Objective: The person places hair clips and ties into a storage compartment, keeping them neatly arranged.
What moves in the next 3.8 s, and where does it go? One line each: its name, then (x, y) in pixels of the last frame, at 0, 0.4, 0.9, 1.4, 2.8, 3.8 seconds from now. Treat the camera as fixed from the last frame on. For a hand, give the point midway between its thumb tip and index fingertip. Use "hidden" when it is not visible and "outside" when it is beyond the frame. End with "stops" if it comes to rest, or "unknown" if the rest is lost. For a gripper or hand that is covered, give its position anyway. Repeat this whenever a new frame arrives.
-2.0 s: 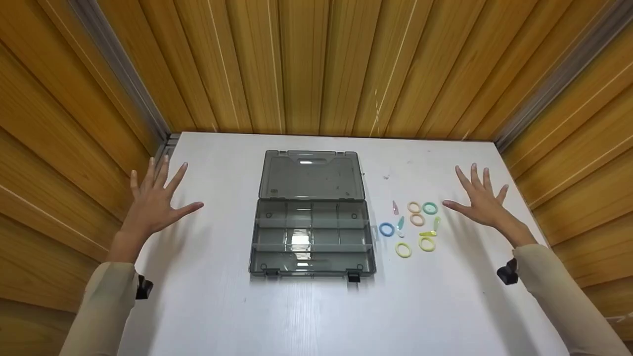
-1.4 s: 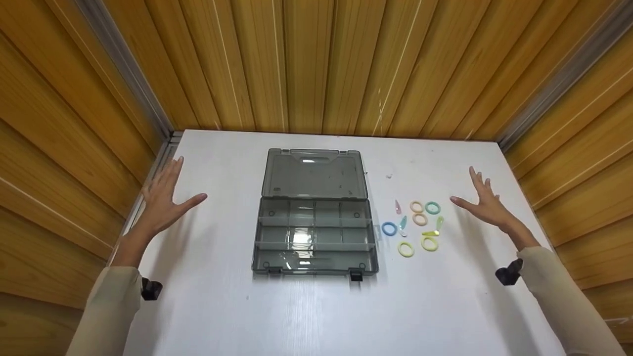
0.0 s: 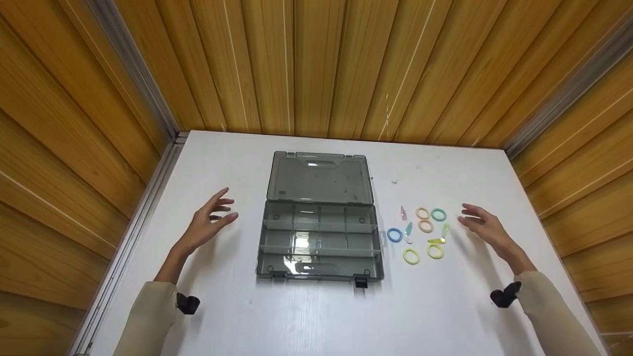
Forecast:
left hand: (238, 204) (254, 223) (265, 235) stops
right hand: (466, 214) (459, 226) (455, 231) (450, 234) (447, 233) (450, 238)

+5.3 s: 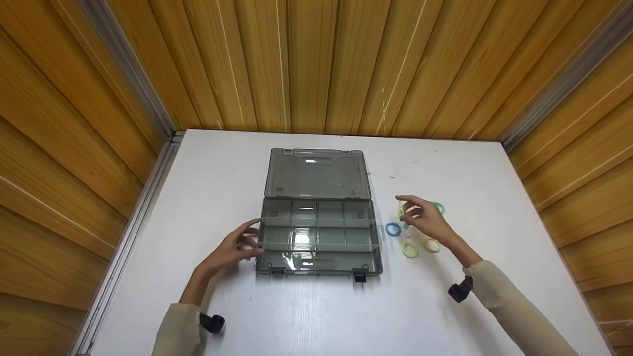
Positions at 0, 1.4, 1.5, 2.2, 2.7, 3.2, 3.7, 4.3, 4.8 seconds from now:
light green hair clip: (401, 211) (303, 212) (300, 211) (281, 219) (275, 232) (275, 234) (271, 237) (270, 239) (276, 239)
right hand: (405, 211) (307, 215) (303, 214) (286, 223) (279, 236) (279, 239) (281, 239) (279, 239) (284, 240)

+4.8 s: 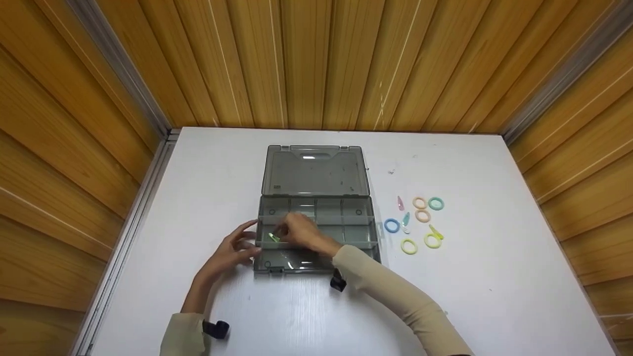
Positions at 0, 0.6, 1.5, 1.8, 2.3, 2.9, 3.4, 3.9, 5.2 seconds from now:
light green hair clip: (274, 237) (276, 237) (276, 238) (278, 233) (288, 228) (274, 234) (271, 235) stops
right hand: (282, 238) (287, 241) (280, 240) (281, 234) (291, 229) (279, 236) (278, 237) (280, 237) (397, 210)

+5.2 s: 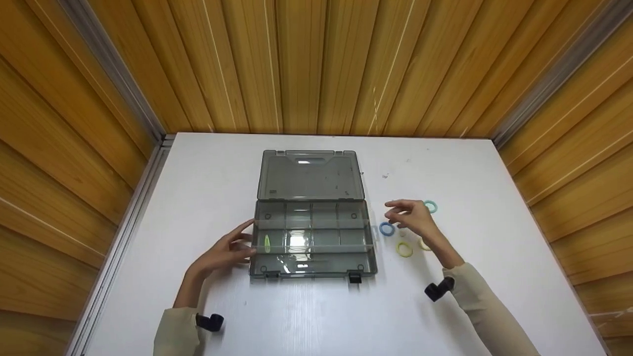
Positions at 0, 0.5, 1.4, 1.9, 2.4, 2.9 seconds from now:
right hand: (391, 214) (404, 229) (403, 235) (405, 231) (402, 216) (388, 215)

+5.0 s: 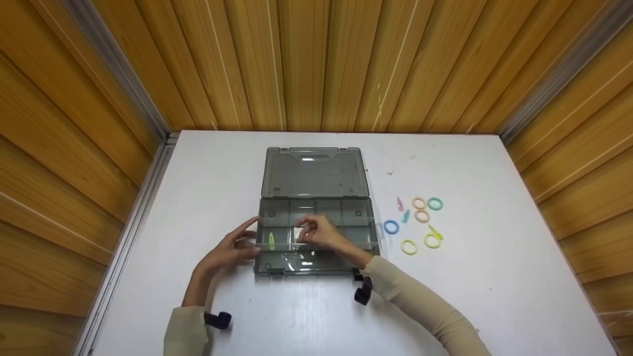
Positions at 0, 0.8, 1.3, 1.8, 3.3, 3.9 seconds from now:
right hand: (303, 238) (302, 240) (306, 238) (354, 215) (442, 235) (439, 233)

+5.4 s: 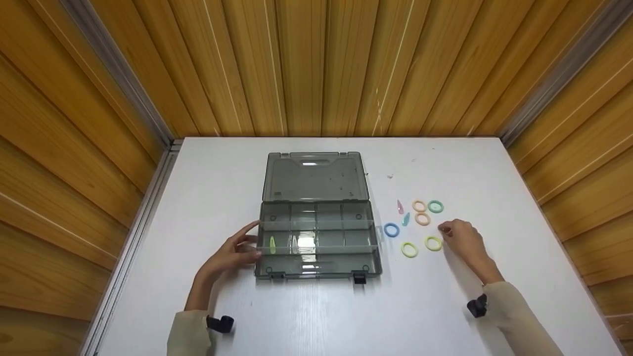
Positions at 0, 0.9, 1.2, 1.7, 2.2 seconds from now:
yellow hair clip: hidden (417, 218) (398, 222) (358, 224) (333, 228)
right hand: (448, 234) (422, 220) (403, 226) (364, 230) (337, 227)

